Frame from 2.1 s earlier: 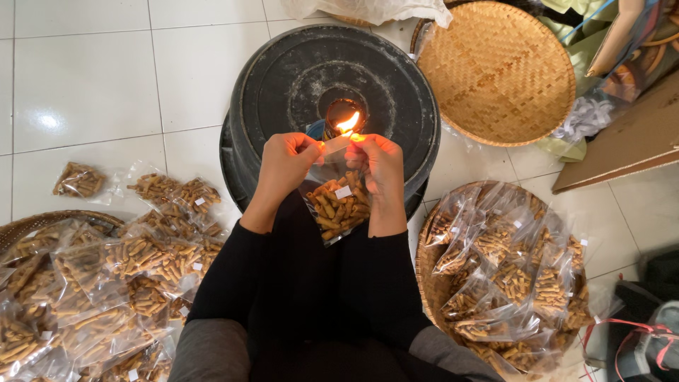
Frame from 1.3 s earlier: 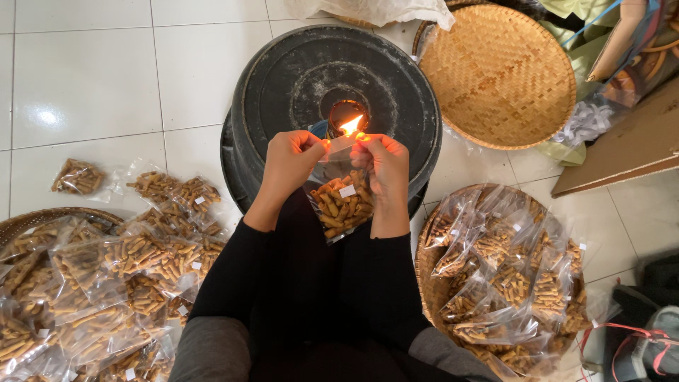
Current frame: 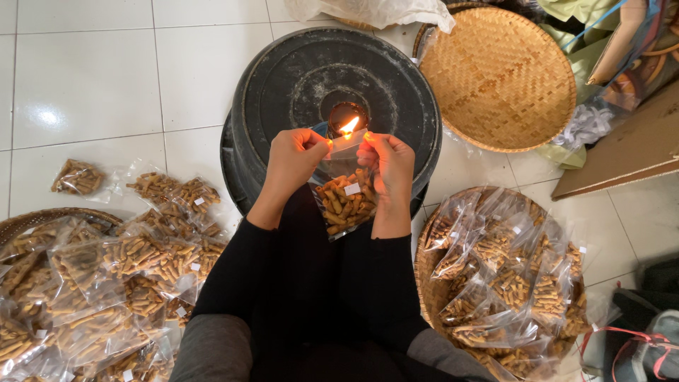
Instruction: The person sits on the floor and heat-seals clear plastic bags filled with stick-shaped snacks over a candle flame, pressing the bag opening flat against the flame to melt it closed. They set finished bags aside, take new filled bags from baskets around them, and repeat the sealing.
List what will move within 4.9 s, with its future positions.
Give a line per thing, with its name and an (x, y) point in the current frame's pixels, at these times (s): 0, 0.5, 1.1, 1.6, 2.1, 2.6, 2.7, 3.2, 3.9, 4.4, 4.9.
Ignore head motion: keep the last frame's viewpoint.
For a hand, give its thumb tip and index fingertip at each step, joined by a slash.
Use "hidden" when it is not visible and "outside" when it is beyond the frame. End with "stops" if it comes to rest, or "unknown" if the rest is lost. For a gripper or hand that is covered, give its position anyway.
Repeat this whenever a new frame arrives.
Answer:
clear plastic bag of stick snacks: (345, 194) (340, 200) (340, 195) (341, 192) (343, 192) (343, 193) (344, 193) (346, 196) (350, 189) (355, 188) (360, 184)
left hand: (326, 144)/(326, 151) (318, 154)/(318, 159) (313, 151)/(315, 155) (311, 150)/(315, 149) (316, 152)/(310, 141) (315, 155)/(295, 152) (314, 155)/(296, 151) (316, 157)/(298, 152) (318, 145)/(293, 137) (324, 142)/(297, 135) (328, 137)/(301, 131)
right hand: (373, 134)/(370, 137) (367, 141)/(364, 146) (367, 137)/(365, 140) (372, 136)/(369, 138) (375, 137)/(373, 141) (377, 137)/(374, 142) (377, 137)/(375, 142) (380, 140)/(379, 145) (391, 131)/(388, 136) (397, 131)/(396, 137) (405, 128)/(404, 134)

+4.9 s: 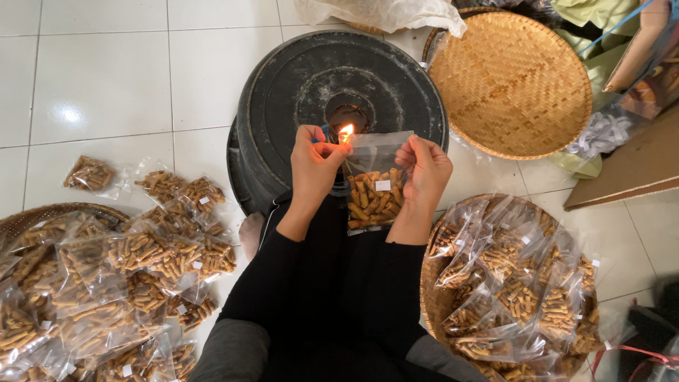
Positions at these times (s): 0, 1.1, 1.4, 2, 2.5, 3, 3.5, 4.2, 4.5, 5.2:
clear plastic bag of stick snacks: (376, 188) (370, 182) (368, 182) (361, 185) (359, 188) (354, 190) (342, 187) (337, 205) (348, 214) (351, 218)
left hand: (348, 146)/(323, 140) (343, 134)/(316, 130) (339, 134)/(312, 131) (324, 154)/(300, 142) (329, 171)/(318, 151) (319, 156)/(325, 156) (304, 156)/(311, 157) (301, 185)/(303, 190) (324, 204)/(322, 209) (329, 211)/(326, 217)
right hand: (416, 137)/(415, 142) (418, 131)/(416, 135) (414, 129)/(412, 132) (398, 129)/(396, 131) (391, 133)/(389, 136) (388, 136)/(387, 139) (375, 133)/(372, 135) (372, 170)/(371, 172) (392, 193)/(394, 188) (328, 256)/(333, 206)

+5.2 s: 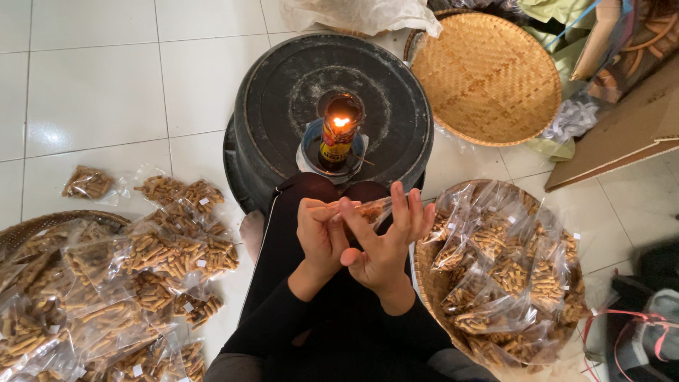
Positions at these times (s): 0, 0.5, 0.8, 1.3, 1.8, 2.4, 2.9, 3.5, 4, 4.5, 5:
clear plastic bag of stick snacks: (367, 213) (359, 217) (363, 224) (359, 213) (352, 187) (355, 177) (359, 174) (360, 174) (362, 175) (369, 197) (349, 204)
left hand: (339, 207)/(337, 215) (331, 209)/(329, 209) (344, 212)/(339, 220) (324, 182)/(328, 185) (324, 144)/(327, 150) (320, 136)/(326, 142) (325, 133)/(330, 139) (327, 133)/(333, 136) (329, 134)/(335, 140) (340, 182)/(339, 190) (321, 192)/(320, 197)
right hand: (346, 258)/(345, 201) (417, 215)/(427, 171) (373, 221)/(387, 195) (400, 174)/(440, 146) (386, 137)/(376, 132) (384, 126)/(380, 135) (386, 120)/(382, 129) (387, 120)/(384, 128) (390, 121)/(386, 130) (420, 188)/(442, 164) (342, 228)/(356, 177)

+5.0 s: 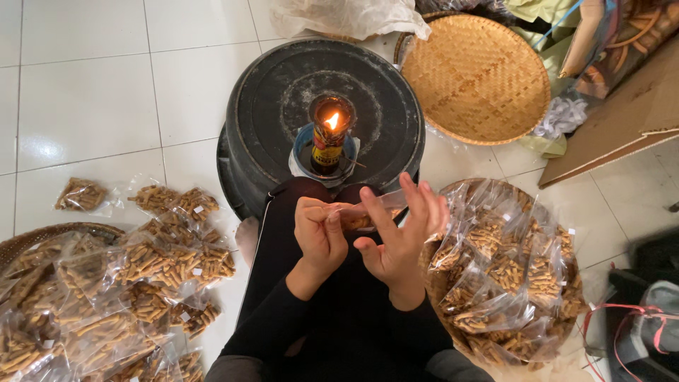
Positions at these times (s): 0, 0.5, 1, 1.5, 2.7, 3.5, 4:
clear plastic bag of stick snacks: (361, 218) (337, 228) (302, 238) (279, 246) (169, 207) (99, 244) (76, 257)
clear plastic bag of stick snacks: hidden hidden hidden hidden hidden (427, 285) (426, 258)
left hand: (336, 208)/(334, 212) (314, 219)/(307, 223) (276, 215)/(264, 196) (258, 226)/(241, 200) (105, 189)/(96, 190) (90, 277)/(84, 282) (125, 199)/(117, 193)
right hand: (359, 242)/(369, 192) (313, 258)/(318, 214) (332, 217)/(335, 206) (308, 231)/(324, 211) (358, 195)/(358, 193) (437, 268)/(450, 277) (437, 265)/(437, 269)

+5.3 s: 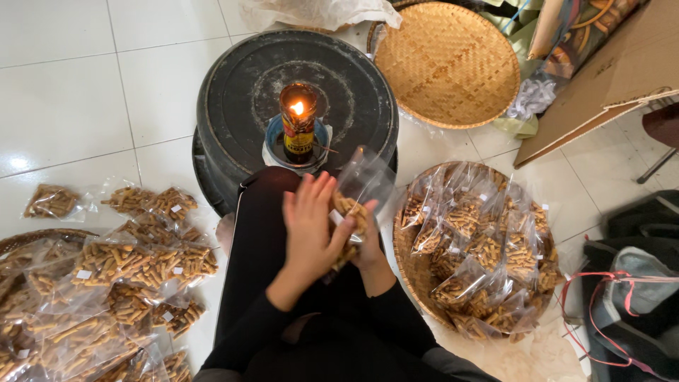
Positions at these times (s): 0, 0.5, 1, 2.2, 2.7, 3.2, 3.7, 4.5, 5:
clear plastic bag of stick snacks: (353, 210) (328, 233) (321, 224) (317, 211) (318, 240) (313, 249) stops
left hand: (351, 222)/(324, 186) (322, 209)/(293, 197) (292, 195)/(296, 199) (294, 177)/(296, 168) (298, 221)/(296, 221) (293, 211)/(288, 203) (309, 207)/(307, 209) (306, 209)/(302, 211) (301, 214)/(300, 212)
right hand: (372, 206)/(331, 197) (361, 205)/(325, 195) (352, 186)/(349, 186) (341, 174)/(342, 169) (347, 214)/(347, 216) (326, 202)/(325, 206) (326, 205)/(326, 208) (311, 207)/(313, 210) (312, 211)/(313, 210)

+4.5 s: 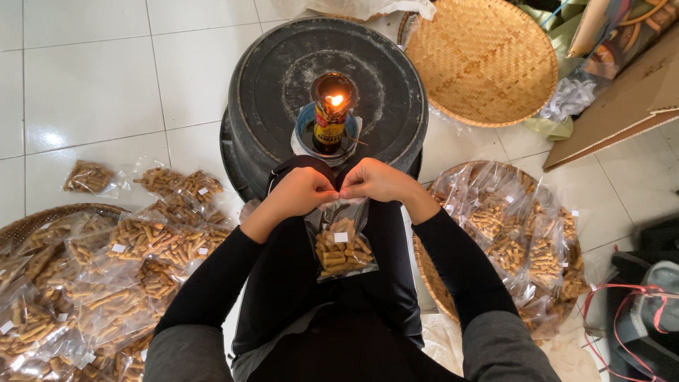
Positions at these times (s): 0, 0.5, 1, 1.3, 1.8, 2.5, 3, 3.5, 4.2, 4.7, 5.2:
clear plastic bag of stick snacks: (342, 242) (344, 239) (347, 245) (347, 245) (348, 247) (349, 236) (350, 219) (348, 207) (337, 176) (331, 170) (333, 167)
left hand: (337, 197)/(331, 198) (332, 201)/(331, 199) (335, 210)/(335, 207) (325, 214)/(325, 212) (314, 217)/(315, 207) (344, 211)/(344, 214) (343, 194)/(343, 195) (341, 173)/(340, 176) (316, 134)/(317, 138) (308, 124)/(309, 129) (309, 121)/(312, 127)
right hand: (341, 195)/(343, 198) (343, 199)/(344, 198) (345, 210)/(347, 210) (349, 212)/(352, 212) (350, 218)/(355, 220) (374, 202)/(377, 202) (374, 189)/(367, 167) (364, 162)/(365, 165) (345, 123)/(342, 125) (343, 116)/(340, 118) (346, 113)/(344, 117)

